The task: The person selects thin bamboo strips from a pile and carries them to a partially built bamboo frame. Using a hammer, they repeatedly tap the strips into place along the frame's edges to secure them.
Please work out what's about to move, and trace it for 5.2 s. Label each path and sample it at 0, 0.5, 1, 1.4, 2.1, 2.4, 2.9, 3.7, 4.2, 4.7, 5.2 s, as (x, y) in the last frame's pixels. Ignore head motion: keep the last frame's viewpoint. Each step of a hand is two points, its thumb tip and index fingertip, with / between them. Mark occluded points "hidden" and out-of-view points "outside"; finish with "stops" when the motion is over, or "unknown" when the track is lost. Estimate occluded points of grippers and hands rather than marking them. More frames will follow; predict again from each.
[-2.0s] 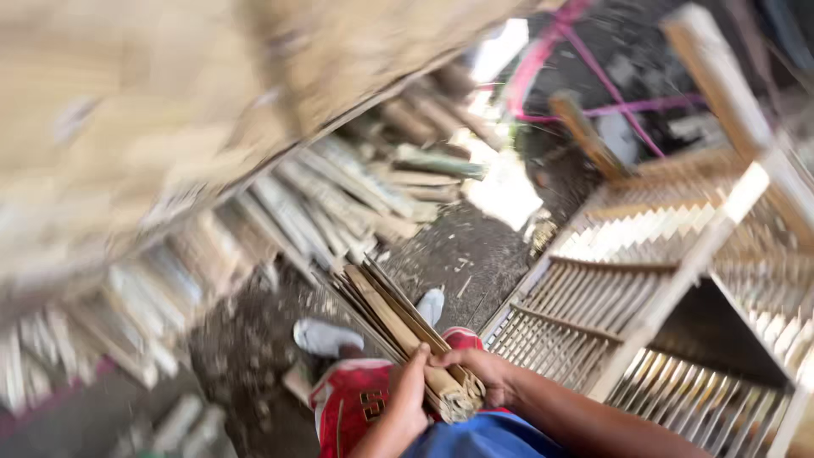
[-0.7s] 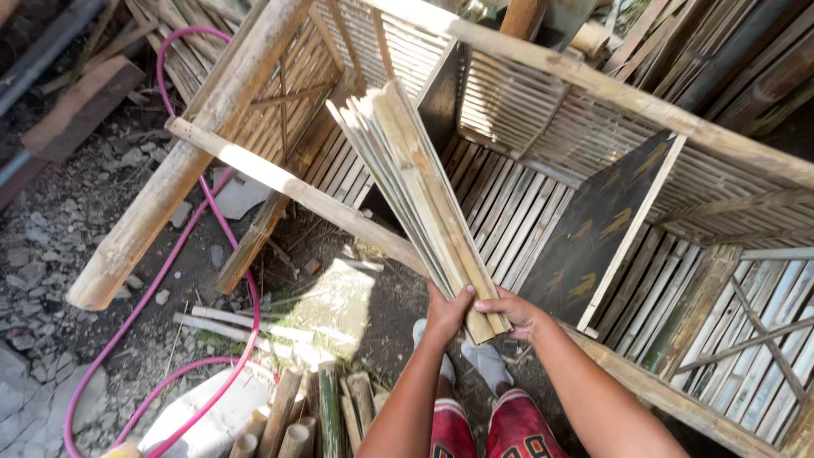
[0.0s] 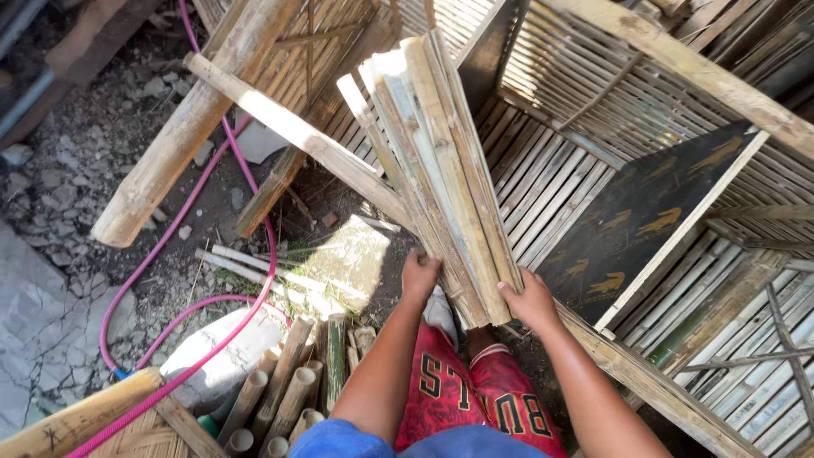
bundle of bamboo strips: (439, 178) (457, 202) (451, 178) (462, 173) (452, 174) stops
brownish bamboo strip: hidden hidden (390, 205) (434, 187) outside outside outside outside outside stops
red-handled claw hammer: hidden hidden hidden hidden hidden hidden hidden (580, 444) outside outside outside
left hand: (437, 259)/(425, 254) (432, 256)/(430, 255) (399, 253)/(398, 248) (448, 261)/(446, 253) (758, 381)/(744, 352) outside outside/(739, 425) outside/(568, 431) outside outside (652, 397)/(652, 389)
right hand: (501, 285)/(521, 265) (507, 275)/(538, 258) (524, 283)/(552, 274) (514, 317)/(520, 302) outside outside outside/(801, 447) outside outside outside outside

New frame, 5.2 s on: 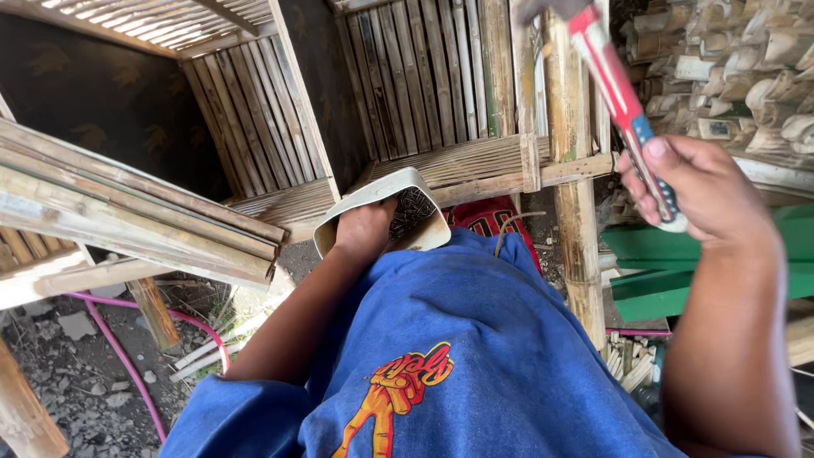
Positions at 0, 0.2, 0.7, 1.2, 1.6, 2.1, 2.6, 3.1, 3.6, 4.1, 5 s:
brownish bamboo strip: (524, 83) (524, 83) (524, 83) hidden hidden hidden outside outside outside outside (525, 48)
red-handled claw hammer: (613, 95) (603, 74) outside outside outside outside outside outside outside outside outside
left hand: (385, 221)/(387, 211) (394, 220)/(396, 219) outside outside outside outside outside outside outside outside outside
right hand: (649, 151)/(626, 172) (619, 132)/(593, 157) (612, 16)/(594, 42) outside outside outside outside outside outside outside (535, 11)/(531, 23)

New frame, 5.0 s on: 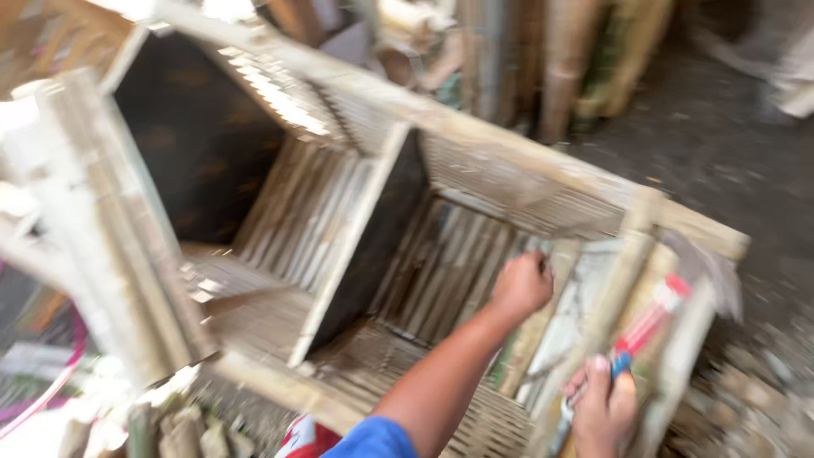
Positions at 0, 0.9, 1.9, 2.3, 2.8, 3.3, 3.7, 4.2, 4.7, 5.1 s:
pale yellow bamboo strip: hidden (63, 207) (437, 272) (441, 275) (429, 314) (429, 314) (429, 314) (429, 314) (509, 146) (511, 144)
red-handled claw hammer: (642, 331) (273, 299) (451, 418) (454, 423) (455, 417) outside outside (501, 386) (550, 261) (542, 206)
left hand: (549, 269)/(544, 266) (124, 270)/(87, 264) (416, 333)/(410, 300) (403, 363)/(412, 359) (360, 400)/(362, 377) outside outside (406, 324)/(414, 302) (508, 144)/(509, 137) (512, 147)/(513, 141)
right hand: (599, 355)/(588, 359) (255, 313)/(265, 323) (431, 415)/(428, 428) (434, 414)/(432, 428) (437, 410)/(437, 426) outside outside (496, 426)/(472, 431) (549, 293)/(529, 302) (533, 232)/(518, 244)

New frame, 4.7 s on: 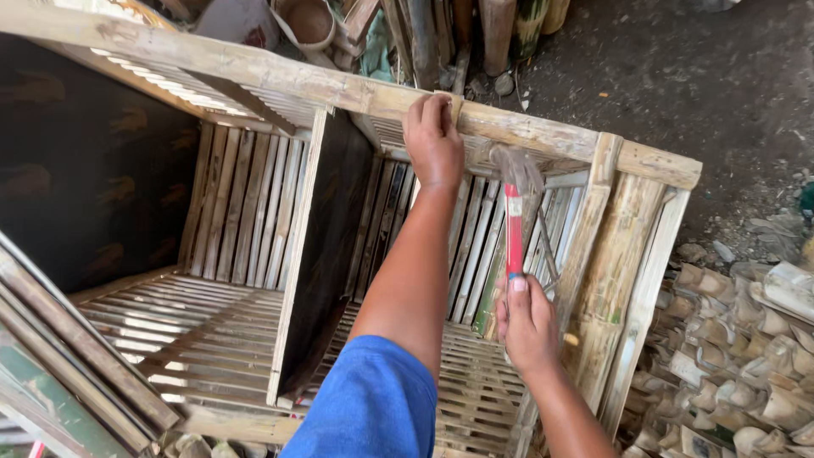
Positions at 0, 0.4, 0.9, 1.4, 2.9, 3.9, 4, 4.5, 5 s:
bundle of bamboo strips: (64, 363) (64, 363) (64, 363) (64, 363) (64, 363) (64, 363) (64, 363) outside outside
pale yellow bamboo strip: (448, 108) (449, 106) (450, 103) (417, 250) (418, 258) (413, 242) stops
green bamboo strip: (45, 394) (45, 394) (45, 394) (45, 394) (45, 394) (45, 394) (45, 394) outside outside
red-handled claw hammer: (514, 239) (496, 183) (483, 162) (461, 337) (479, 186) (459, 249) (418, 280) (110, 272) (98, 290)
left hand: (446, 109)/(445, 101) (451, 113)/(450, 105) (448, 109)/(449, 101) (446, 134)/(449, 139) (447, 138)/(452, 142) (399, 182)/(387, 171) (316, 222)/(309, 208) outside (18, 309)/(16, 294)
right hand: (519, 277)/(499, 286) (491, 216)/(477, 227) (485, 200)/(469, 223) (461, 362)/(442, 377) (473, 223)/(464, 230) (434, 273)/(434, 278) (387, 279)/(393, 281) (62, 307)/(106, 256) (43, 328)/(85, 281)

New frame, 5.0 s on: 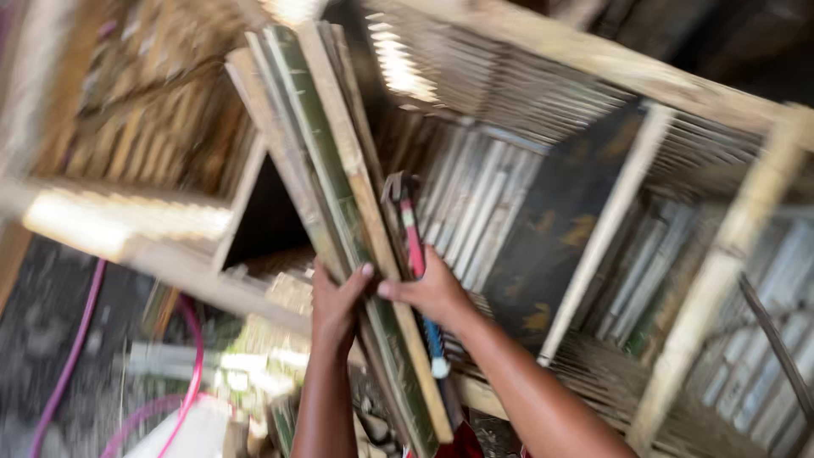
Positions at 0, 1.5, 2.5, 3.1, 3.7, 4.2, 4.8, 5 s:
bundle of bamboo strips: (343, 229) (736, 365) (684, 333) stops
green bamboo strip: (346, 235) outside outside (666, 419) (386, 156) (366, 188) (366, 184) (338, 205)
red-handled claw hammer: (417, 261) outside outside outside (480, 364) (467, 341) (467, 345) (463, 349)
left hand: (367, 268)/(344, 252) (757, 425)/(794, 419) outside/(759, 453) (588, 419)/(586, 435) (366, 206)/(384, 198) (334, 285)/(345, 281) (326, 289)/(338, 286) (306, 293)/(304, 266)
right hand: (381, 288)/(398, 250) outside outside outside (457, 357)/(468, 362) (447, 336)/(463, 346) (446, 335)/(458, 346) (444, 345)/(453, 351)

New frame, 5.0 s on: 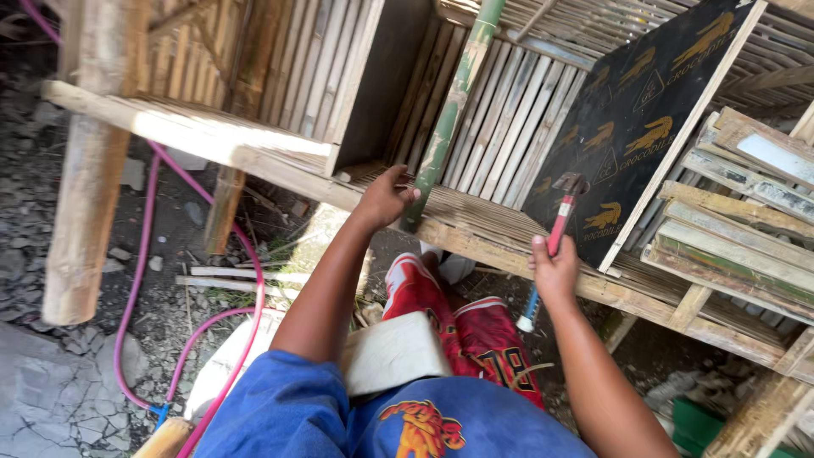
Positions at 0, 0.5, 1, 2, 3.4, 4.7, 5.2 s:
green bamboo strip: (452, 108) (456, 96) (456, 96) outside (471, 92) (489, 59) (482, 68)
red-handled claw hammer: (555, 239) (583, 320) (580, 290) outside outside outside outside
left hand: (421, 193)/(412, 171) (422, 355)/(432, 319) (400, 362)/(416, 345) outside outside outside outside
right hand: (537, 237)/(543, 243) (572, 328)/(566, 316) (577, 304)/(560, 310) (560, 4)/(547, 31) outside outside/(539, 24) outside/(547, 3)

